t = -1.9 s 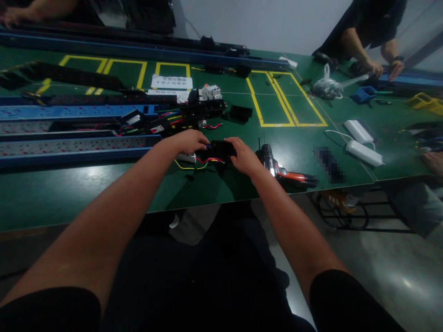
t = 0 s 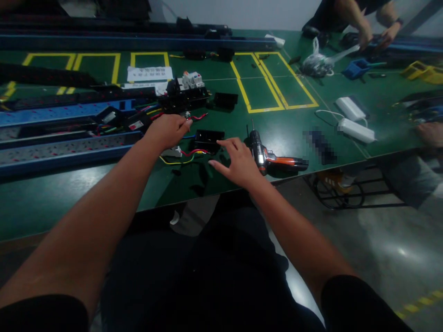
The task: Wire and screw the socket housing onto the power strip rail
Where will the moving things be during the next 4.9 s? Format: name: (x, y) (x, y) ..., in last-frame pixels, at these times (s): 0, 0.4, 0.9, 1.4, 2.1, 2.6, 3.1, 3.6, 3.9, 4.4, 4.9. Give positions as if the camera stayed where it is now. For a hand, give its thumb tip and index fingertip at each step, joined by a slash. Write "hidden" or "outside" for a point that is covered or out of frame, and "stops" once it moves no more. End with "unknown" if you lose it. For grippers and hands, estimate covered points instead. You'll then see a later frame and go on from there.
left hand: (191, 121)/(187, 131) (189, 129)/(189, 125) (188, 142)/(190, 141) (189, 140)/(190, 141) (189, 138)/(189, 139) (188, 140)/(190, 140) (187, 142)/(188, 142) (183, 129)/(186, 128) (209, 138)/(214, 135) (224, 147)/(224, 151) (221, 153)/(223, 154)
right hand: (211, 162)/(213, 141) (217, 150)/(216, 132) (219, 144)/(215, 128) (222, 144)/(215, 127) (222, 144)/(215, 127) (219, 145)/(210, 127) (218, 146)/(211, 125) (244, 146)/(244, 135) (271, 162)/(267, 147) (269, 167)/(268, 149) (269, 167)/(269, 150)

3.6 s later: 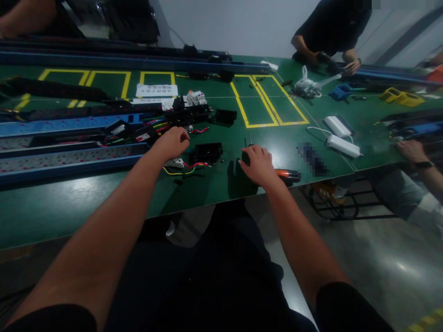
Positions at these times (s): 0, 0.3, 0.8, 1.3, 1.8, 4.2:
black and orange cordless drill: (263, 170) (259, 170) (259, 172) (261, 172) (280, 213) (241, 103)
left hand: (186, 142)/(188, 141) (211, 151)/(214, 149) (224, 159)/(224, 163) (220, 165)/(222, 166) (202, 189)/(195, 182) (205, 160)/(201, 147)
right hand: (242, 159)/(242, 149) (267, 174)/(264, 160) (265, 179)/(264, 162) (266, 179)/(265, 163) (259, 218)/(264, 209) (234, 133)/(244, 125)

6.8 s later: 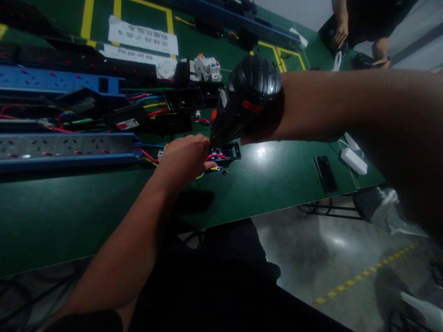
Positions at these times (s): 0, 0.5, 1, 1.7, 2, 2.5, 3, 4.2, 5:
black and orange cordless drill: hidden (252, 102) (271, 147) (284, 178) (281, 179) (281, 178) (275, 167) (278, 165) (278, 165)
white breaker module with red wire: (161, 155) (162, 154) hidden hidden hidden hidden (155, 163) (150, 193) (150, 193)
yellow ground wire: (202, 174) (202, 174) (202, 174) (202, 174) (202, 174) (202, 174) (202, 174) (203, 157) (202, 158)
left hand: (211, 162)/(209, 145) (208, 163)/(208, 147) (209, 161)/(208, 142) (204, 163)/(204, 142) (193, 163)/(193, 155) (194, 160)/(189, 155) (170, 137)/(162, 147) (205, 161)/(201, 155) (200, 160)/(196, 160)

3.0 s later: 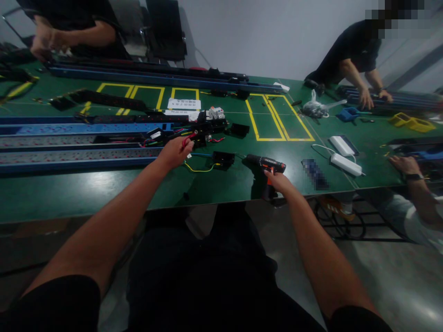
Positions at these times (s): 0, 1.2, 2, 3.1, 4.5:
white breaker module with red wire: (186, 153) (183, 169) stops
yellow ground wire: (201, 171) (212, 163) stops
left hand: (193, 145)/(189, 151) (214, 165)/(212, 162) (210, 163)/(208, 165) stops
right hand: (264, 171)/(265, 176) (224, 162)/(222, 147) (232, 162)/(226, 150) stops

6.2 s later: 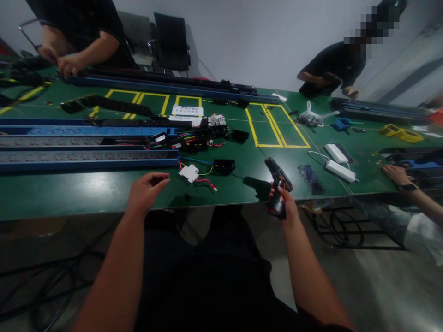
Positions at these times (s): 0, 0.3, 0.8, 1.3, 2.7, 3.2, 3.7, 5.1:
black and orange cordless drill: (279, 182) (277, 189) (276, 197) (273, 197) (274, 201) (273, 188) (273, 188) (253, 142)
left hand: (171, 180)/(167, 175) (187, 178)/(184, 176) (192, 173)/(193, 174) (192, 174)/(191, 175) (199, 178)/(202, 178) (203, 167)/(207, 168) (200, 166)/(208, 163) (216, 173)/(216, 160)
right hand: (276, 187)/(275, 184) (275, 205)/(275, 193) (268, 217)/(270, 203) (266, 216)/(265, 203) (260, 214)/(259, 209) (261, 198)/(260, 192) (260, 197)/(260, 192) (249, 151)/(250, 150)

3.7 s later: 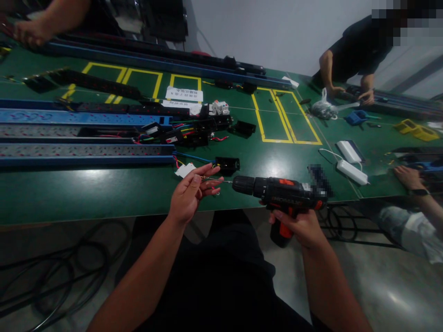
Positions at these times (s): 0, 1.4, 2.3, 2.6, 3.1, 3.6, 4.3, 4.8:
black and orange cordless drill: (285, 197) (264, 140) (256, 135) (252, 135) (251, 133) (246, 135) stops
left hand: (201, 171)/(210, 165) (218, 173)/(218, 158) (221, 172)/(222, 159) (220, 171)/(221, 160) (221, 170)/(222, 159) (220, 171)/(221, 163) stops
right hand: (270, 209)/(269, 201) (262, 155)/(261, 152) (254, 150)/(257, 146) (251, 149)/(255, 146) (249, 147)/(253, 144) (247, 147)/(250, 145) stops

